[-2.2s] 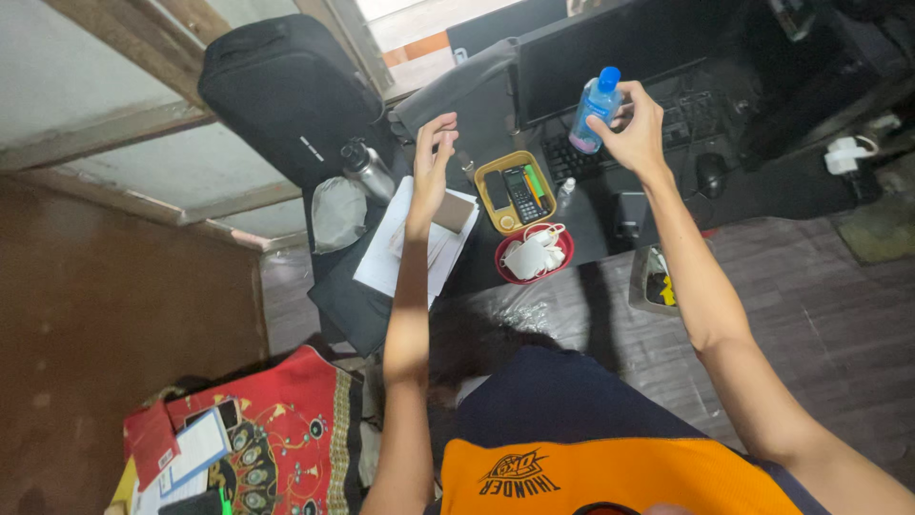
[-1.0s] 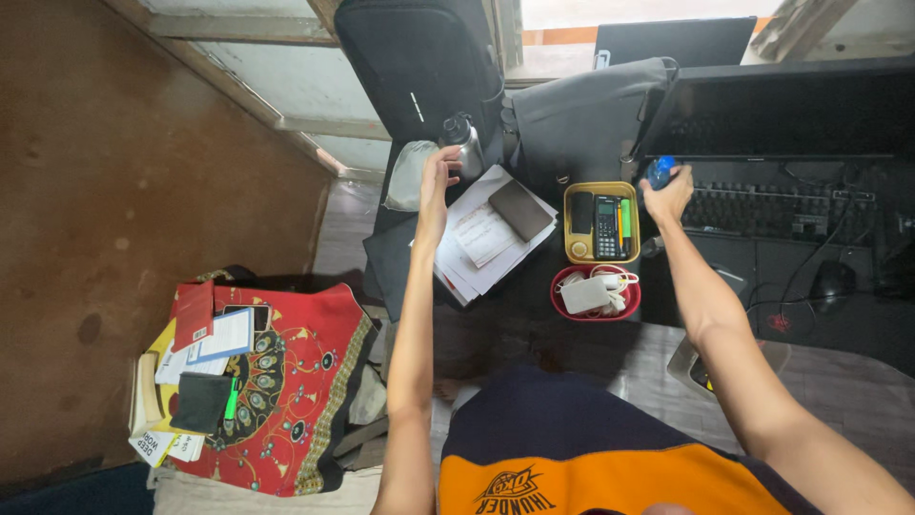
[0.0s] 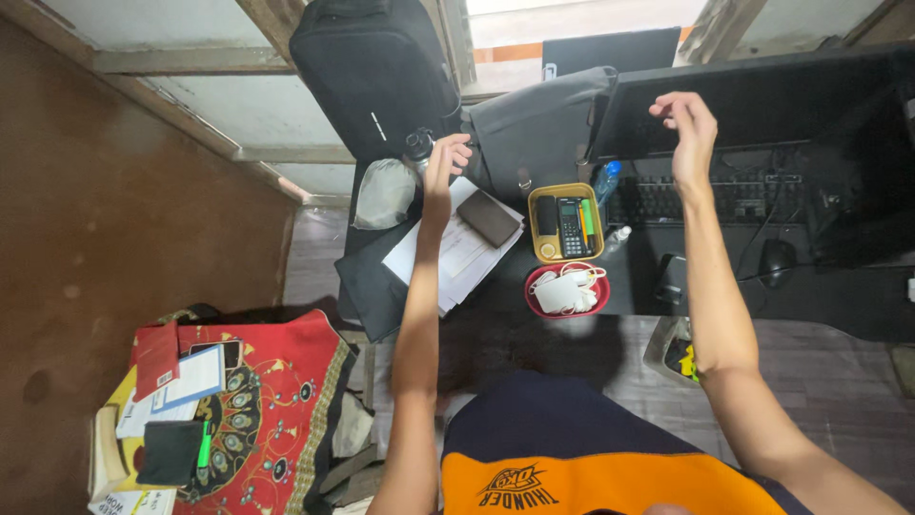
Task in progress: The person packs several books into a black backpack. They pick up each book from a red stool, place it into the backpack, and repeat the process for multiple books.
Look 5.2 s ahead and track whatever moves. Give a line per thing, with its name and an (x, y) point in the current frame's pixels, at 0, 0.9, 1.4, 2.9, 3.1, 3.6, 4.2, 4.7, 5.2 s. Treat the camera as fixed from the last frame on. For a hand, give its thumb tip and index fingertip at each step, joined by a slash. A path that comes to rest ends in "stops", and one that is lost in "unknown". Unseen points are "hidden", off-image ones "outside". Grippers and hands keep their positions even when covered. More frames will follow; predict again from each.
green highlighter with black cap: (204, 448) (204, 448) (204, 448) (204, 448) (204, 448) (228, 444) (121, 475) (86, 444) (210, 275)
left hand: (443, 148)/(467, 140) (245, 236)/(291, 218) (75, 443)/(122, 397) (193, 479)/(183, 485) (214, 463)/(199, 465) (204, 464)/(197, 464) (92, 497)/(95, 480) (59, 471)/(64, 448) (195, 294)/(201, 272)
right hand: (679, 101)/(661, 106) (441, 113)/(429, 126) (207, 226)/(204, 241) (40, 425)/(35, 437) (36, 428)/(42, 434) (18, 405)/(46, 403) (37, 378)/(64, 383) (84, 330)/(102, 338) (250, 213)/(251, 223)

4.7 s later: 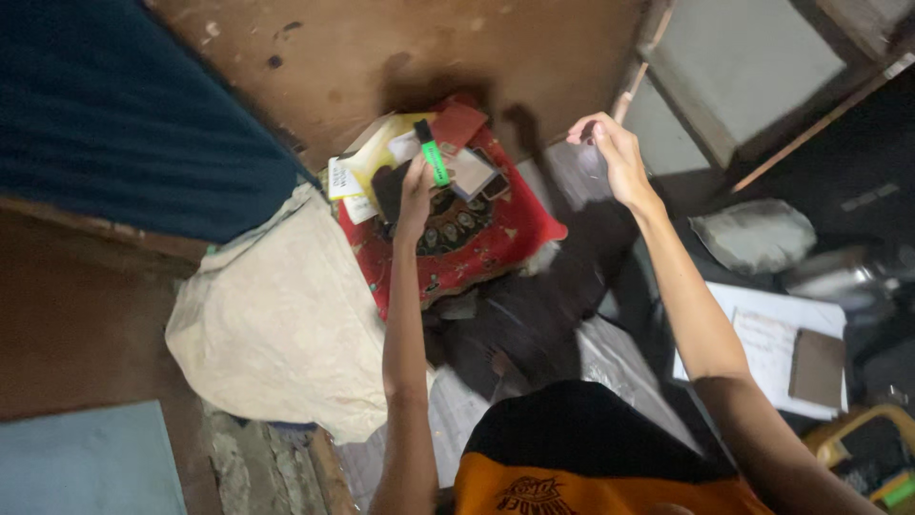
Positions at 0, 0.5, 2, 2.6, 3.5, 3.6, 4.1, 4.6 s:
green highlighter with black cap: (433, 157) (634, 162) outside outside (860, 472) stops
left hand: (428, 162)/(438, 150) (628, 168)/(641, 156) outside outside (904, 322)/outside (903, 318)/outside (889, 302)/(911, 302) (899, 307)/outside
right hand: (598, 122)/(576, 133) (820, 193)/(782, 191) outside outside outside outside outside outside

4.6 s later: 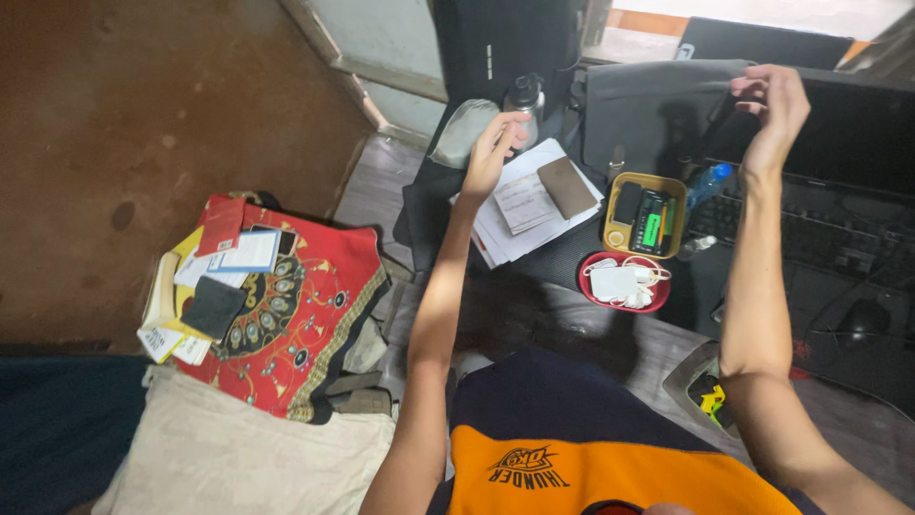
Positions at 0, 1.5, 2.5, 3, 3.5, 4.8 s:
gray fabric flap bag: (653, 117) (671, 83) (693, 51) (687, 49) (692, 46) (661, 83)
left hand: (513, 128)/(527, 119) (618, 71)/(607, 77) (646, 99)/(653, 41) (638, 92)/(652, 70) (632, 95)/(652, 74) (600, 77)/(606, 66)
right hand: (781, 74)/(751, 75) (713, 104)/(710, 105) outside outside outside (662, 61)/(659, 58)

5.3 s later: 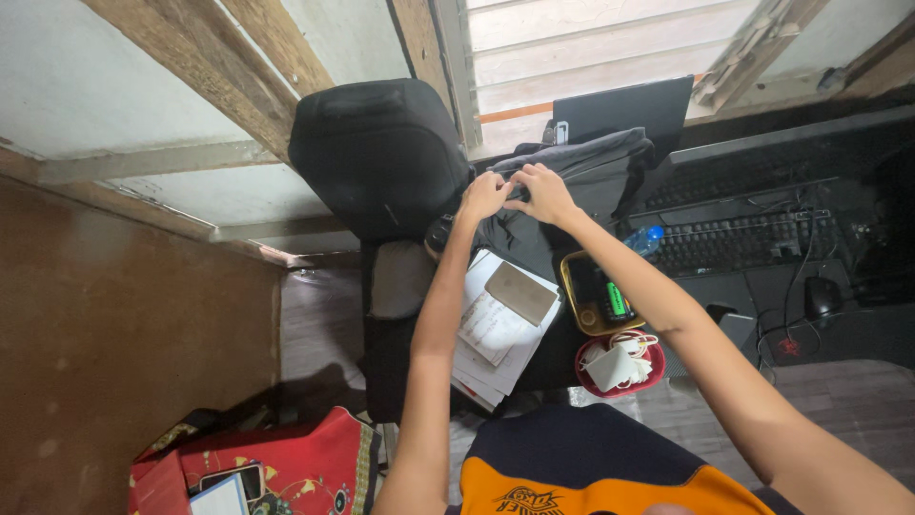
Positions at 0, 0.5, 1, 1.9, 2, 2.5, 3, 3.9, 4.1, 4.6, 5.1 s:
gray fabric flap bag: (572, 186) (578, 187) (570, 195) (562, 195) (562, 195) (558, 195) (561, 182) (554, 188) (546, 204) stops
left hand: (511, 185)/(502, 189) (521, 203)/(504, 182) (520, 200)/(511, 180) (507, 211)/(510, 200) (512, 217)/(513, 206) (554, 187)/(573, 184) (556, 136)/(593, 116) (518, 135)/(532, 136) (485, 140)/(509, 151) (429, 204)/(457, 208) (285, 333)/(312, 318)
right hand: (507, 207)/(515, 184) (517, 185)/(521, 181) (545, 174)/(556, 167) (663, 133)/(670, 136) (646, 132)/(661, 124) (607, 197)/(605, 193) (615, 231)/(609, 215) (613, 176)/(605, 176) (688, 125)/(660, 131) (664, 161)/(632, 165) (468, 231)/(448, 233)

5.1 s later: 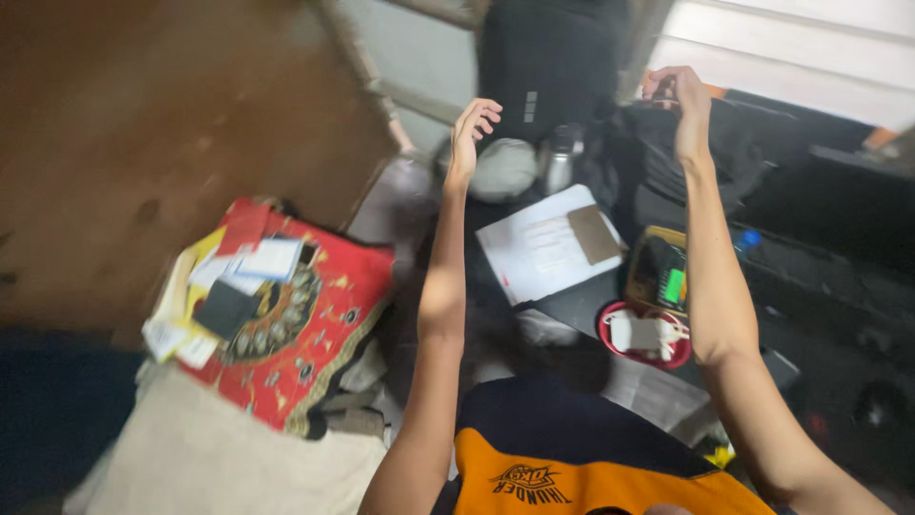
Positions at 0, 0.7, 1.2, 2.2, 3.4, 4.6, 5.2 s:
dark square pouch: (226, 309) (226, 309) (226, 309) (232, 297) (136, 280) (420, 133) (731, 136)
left hand: (476, 107)/(497, 112) (183, 272)/(204, 257) (69, 387)/(89, 365) (204, 309)/(188, 300) (83, 304)/(93, 295) (266, 165)/(283, 163) (520, 94)/(533, 101)
right hand: (684, 71)/(656, 78) (315, 129)/(307, 146) (166, 205)/(167, 223) (141, 205)/(146, 217) (147, 190)/(149, 193) (414, 141)/(414, 105) (725, 155)/(782, 90)

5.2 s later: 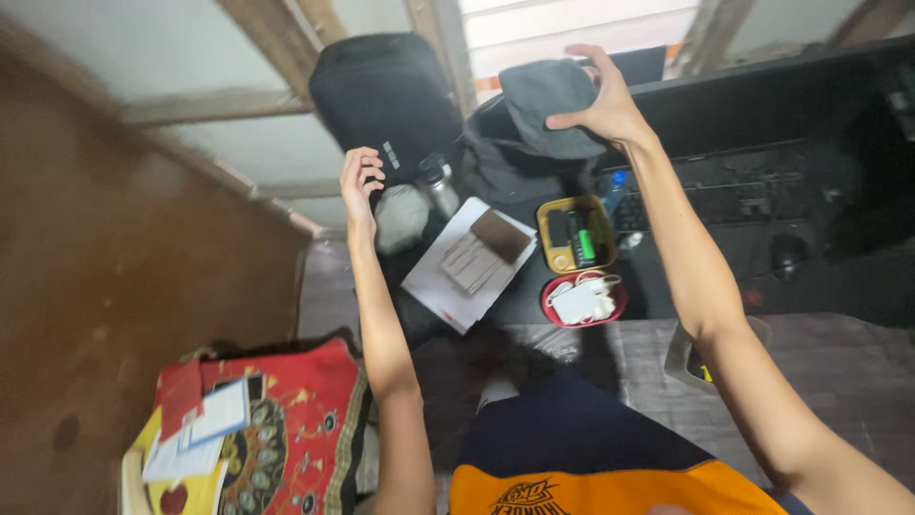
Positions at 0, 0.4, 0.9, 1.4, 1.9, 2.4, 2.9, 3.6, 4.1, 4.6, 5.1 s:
gray fabric flap bag: (522, 154) (522, 154) (548, 137) (559, 138) (569, 138) (562, 131) (537, 154) (537, 154) (537, 154) hidden hidden
dark square pouch: (552, 107) (613, 89) (558, 74) (545, 149) hidden hidden hidden hidden hidden hidden hidden
left hand: (356, 155)/(373, 154) (440, 98)/(453, 103) (535, 178)/(534, 143) (542, 164)/(535, 157) (549, 159)/(545, 151) (549, 152)/(540, 138) (486, 66)/(505, 68) (360, 186)/(374, 174) (178, 399)/(185, 378) outside outside
right hand: (550, 127)/(564, 55) (616, 95)/(625, 52) (583, 70)/(561, 42) (538, 151)/(545, 149) (545, 158)/(550, 164) (554, 117)/(552, 129) outside/(617, 15) (505, 77)/(489, 98) (268, 231)/(269, 250) (96, 407)/(108, 423) (5, 476)/(23, 491)

